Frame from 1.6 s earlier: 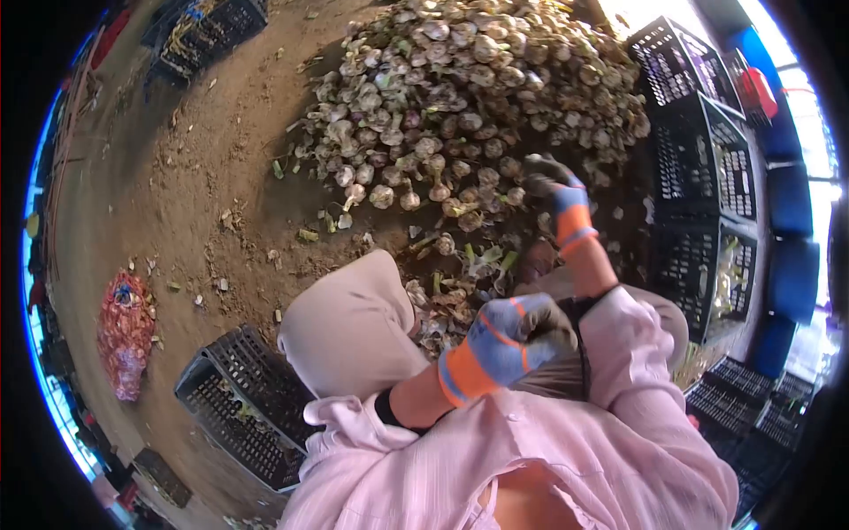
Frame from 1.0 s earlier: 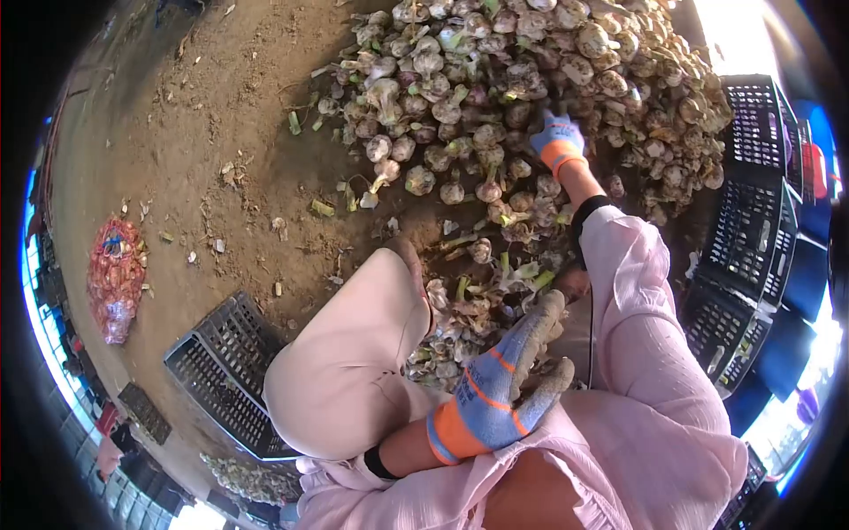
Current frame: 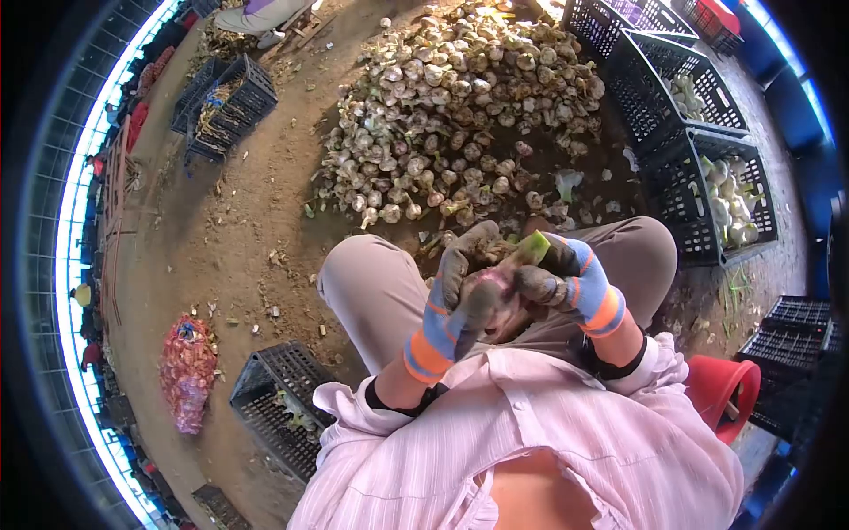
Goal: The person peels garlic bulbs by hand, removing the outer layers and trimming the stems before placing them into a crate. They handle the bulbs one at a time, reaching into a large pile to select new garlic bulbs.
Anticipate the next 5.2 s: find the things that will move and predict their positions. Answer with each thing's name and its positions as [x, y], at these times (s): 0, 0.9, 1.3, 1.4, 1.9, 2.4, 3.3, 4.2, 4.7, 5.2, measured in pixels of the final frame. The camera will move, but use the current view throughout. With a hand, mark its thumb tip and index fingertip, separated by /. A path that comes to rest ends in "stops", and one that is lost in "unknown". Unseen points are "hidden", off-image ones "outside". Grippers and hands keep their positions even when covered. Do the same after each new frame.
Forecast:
purple-tinged garlic bulb with green stem: [496, 291] [494, 275] [501, 271] [496, 268] [475, 301] [466, 299] [465, 305] [455, 300] [455, 309] [455, 309]
left hand: [503, 275]/[485, 226] [481, 261]/[509, 272] [475, 271]/[501, 267] [471, 272]/[491, 251] [454, 274]/[475, 234] [456, 297]/[463, 254] [433, 275]/[445, 226] [436, 291]/[449, 268] [432, 297]/[446, 279] [436, 297]/[443, 275]
right hand: [529, 283]/[512, 262] [538, 298]/[533, 280] [548, 286]/[549, 282] [532, 289]/[538, 281] [561, 258]/[549, 230] [495, 308]/[493, 280] [499, 301]/[493, 266] [485, 298]/[484, 282] [492, 299]/[482, 290] [500, 295]/[489, 289]

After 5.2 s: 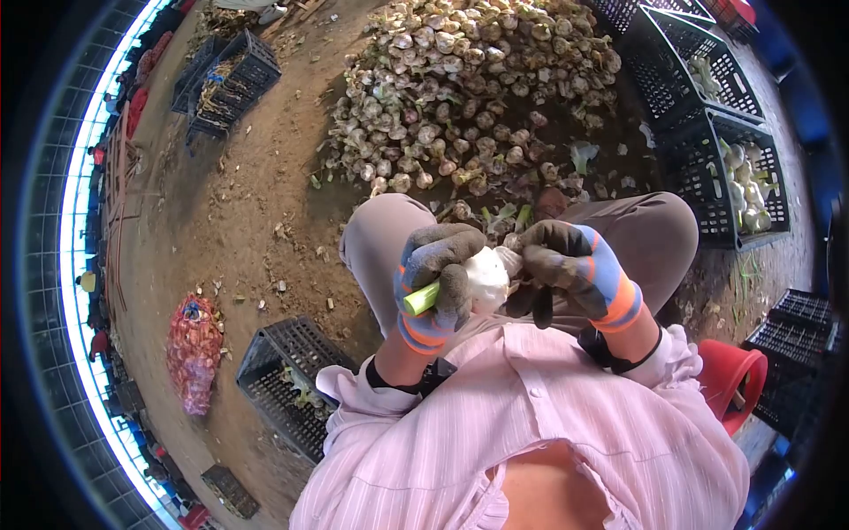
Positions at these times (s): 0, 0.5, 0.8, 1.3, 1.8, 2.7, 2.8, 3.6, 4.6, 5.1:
purple-tinged garlic bulb with green stem: [482, 280] [469, 267] [437, 232] [672, 153] hidden hidden hidden hidden hidden hidden
brown-skinned garlic bulb: hidden hidden hidden hidden hidden [464, 190] [490, 222] [489, 245] [526, 259] [596, 243]
left hand: [462, 266]/[469, 242] [432, 236]/[472, 223] [404, 191]/[452, 191] [534, 173]/[543, 160] [445, 162]/[432, 149] [473, 189]/[460, 152] [486, 203]/[483, 172] [488, 233]/[495, 212] [497, 247]/[537, 224] [532, 302]/[532, 229]
right hand: [532, 265]/[518, 258] [523, 266]/[519, 219] [546, 302]/[547, 282] [676, 172]/[650, 146] [491, 119]/[487, 107] [516, 182]/[500, 162] [506, 206]/[494, 181] [532, 239]/[522, 224] [573, 256]/[555, 225] [635, 234]/[643, 176]

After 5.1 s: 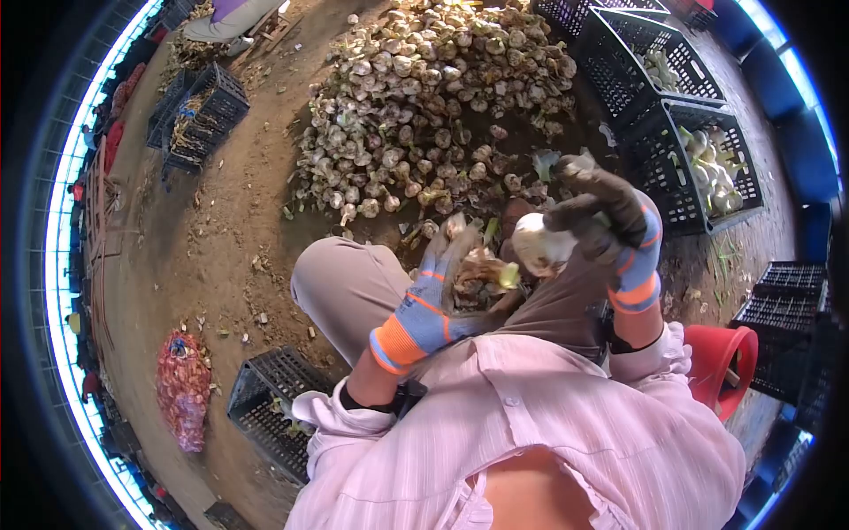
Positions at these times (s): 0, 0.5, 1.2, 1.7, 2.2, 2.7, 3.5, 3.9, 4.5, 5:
brown-skinned garlic bulb: [541, 244] [513, 259] [517, 198] [504, 203] [497, 201] [701, 131] hidden hidden hidden hidden
garlic bulb with long green stem: hidden hidden hidden hidden hidden hidden hidden [394, 160] [446, 256] [454, 238]
left hand: [492, 308]/[483, 238] [515, 291]/[496, 260] [515, 275]/[475, 235] [459, 207]/[453, 200] [487, 229]/[478, 207] [523, 275]/[525, 269] [364, 191]/[360, 181] [397, 185]/[355, 160] [453, 258]/[443, 200] [461, 256]/[439, 201]
right hand: [580, 229]/[581, 172] [547, 243]/[536, 182] [561, 159]/[540, 153] [542, 189]/[531, 186] [528, 179]/[520, 177] [699, 161]/[675, 144] [433, 146]/[427, 134] [395, 165]/[397, 138] [476, 238]/[453, 216] [494, 236]/[482, 225]

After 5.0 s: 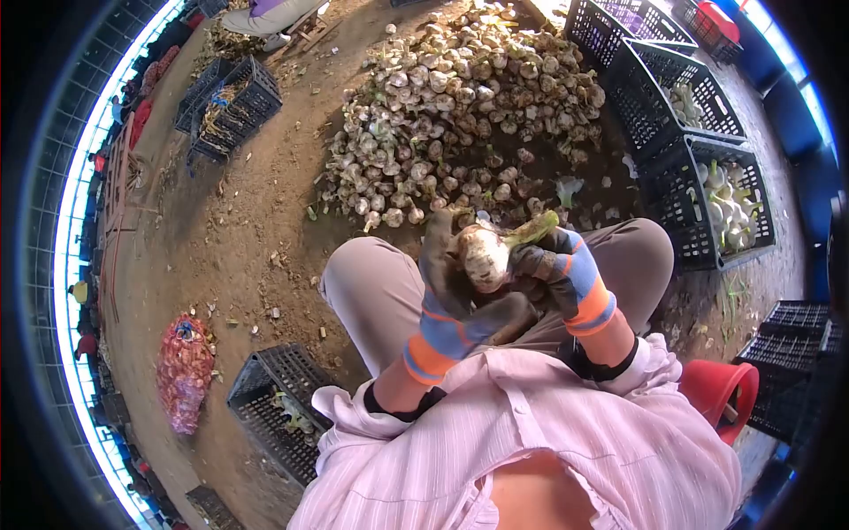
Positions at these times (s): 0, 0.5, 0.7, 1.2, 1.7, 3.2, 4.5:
garlic bulb with long green stem: [484, 256] [498, 303] [479, 271] [559, 284] [533, 276] [477, 268] [476, 269]
left hand: [492, 273]/[475, 220] [478, 308]/[513, 280] [476, 291]/[480, 248] [481, 285]/[502, 277] [522, 316]/[518, 278] [476, 259]/[457, 235] [457, 262]/[460, 228]
right hand: [521, 257]/[510, 246] [530, 251]/[510, 240] [566, 225]/[543, 204] [608, 239]/[578, 218] [560, 253]/[543, 214] [517, 290]/[507, 280] [523, 278]/[505, 261]

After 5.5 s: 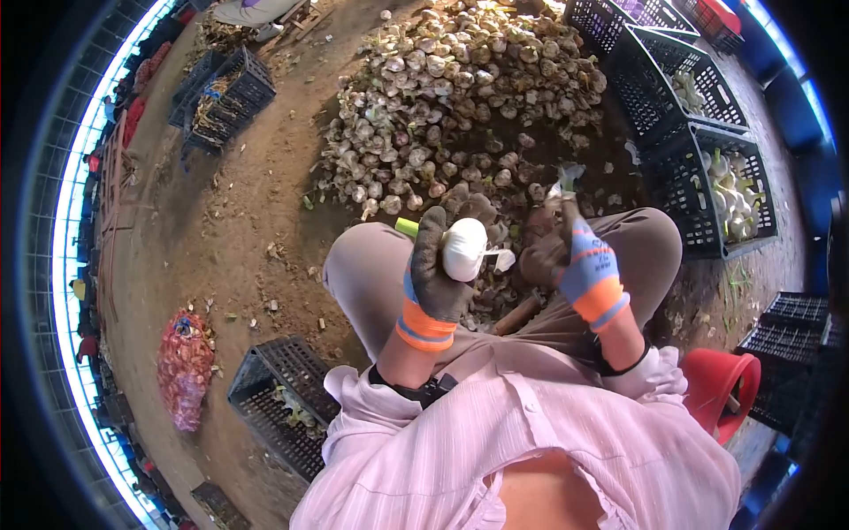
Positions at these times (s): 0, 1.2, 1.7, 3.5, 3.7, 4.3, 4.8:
garlic bulb with thin green stem: hidden hidden [449, 142] [488, 286] [468, 287] [465, 296] [471, 296]
left hand: [428, 216]/[462, 194] [456, 183]/[446, 205] [431, 187]/[428, 174] [469, 263]/[483, 235] [415, 250]/[481, 243] [451, 274]/[463, 260] [475, 292]/[467, 264]
right hand: [537, 250]/[549, 208] [498, 135]/[501, 128] [466, 119]/[465, 130] [548, 287]/[537, 274] [580, 249]/[560, 243] [493, 304]/[492, 289] [498, 308]/[502, 298]

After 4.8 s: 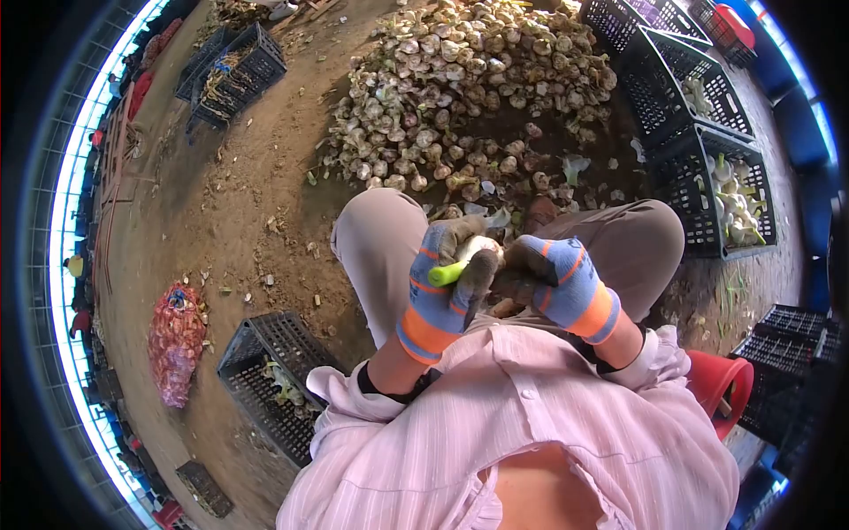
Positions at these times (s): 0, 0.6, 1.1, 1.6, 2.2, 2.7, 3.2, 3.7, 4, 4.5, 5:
garlic bulb with thin green stem: [479, 258] [480, 273] [474, 255] [486, 226] hidden hidden hidden hidden hidden hidden hidden
tan garlic bulb with stem: hidden hidden hidden hidden hidden [500, 134] [465, 193] [470, 221] [464, 223] [481, 224] [477, 254]
left hand: [484, 252]/[476, 227] [469, 251]/[482, 234] [445, 222]/[471, 214] [477, 210]/[480, 194] [483, 163]/[498, 165] [451, 163]/[453, 160] [489, 220]/[451, 162] [486, 235]/[457, 185] [471, 224]/[459, 200] [482, 233]/[470, 189] [478, 265]/[493, 233]
right hand: [505, 272]/[509, 263] [511, 257]/[512, 254] [524, 244]/[528, 241] [509, 256]/[511, 199] [546, 135]/[544, 132] [496, 140]/[502, 132] [532, 181]/[516, 170] [519, 237]/[506, 225] [517, 235]/[512, 213] [520, 229]/[512, 215] [532, 245]/[521, 234]

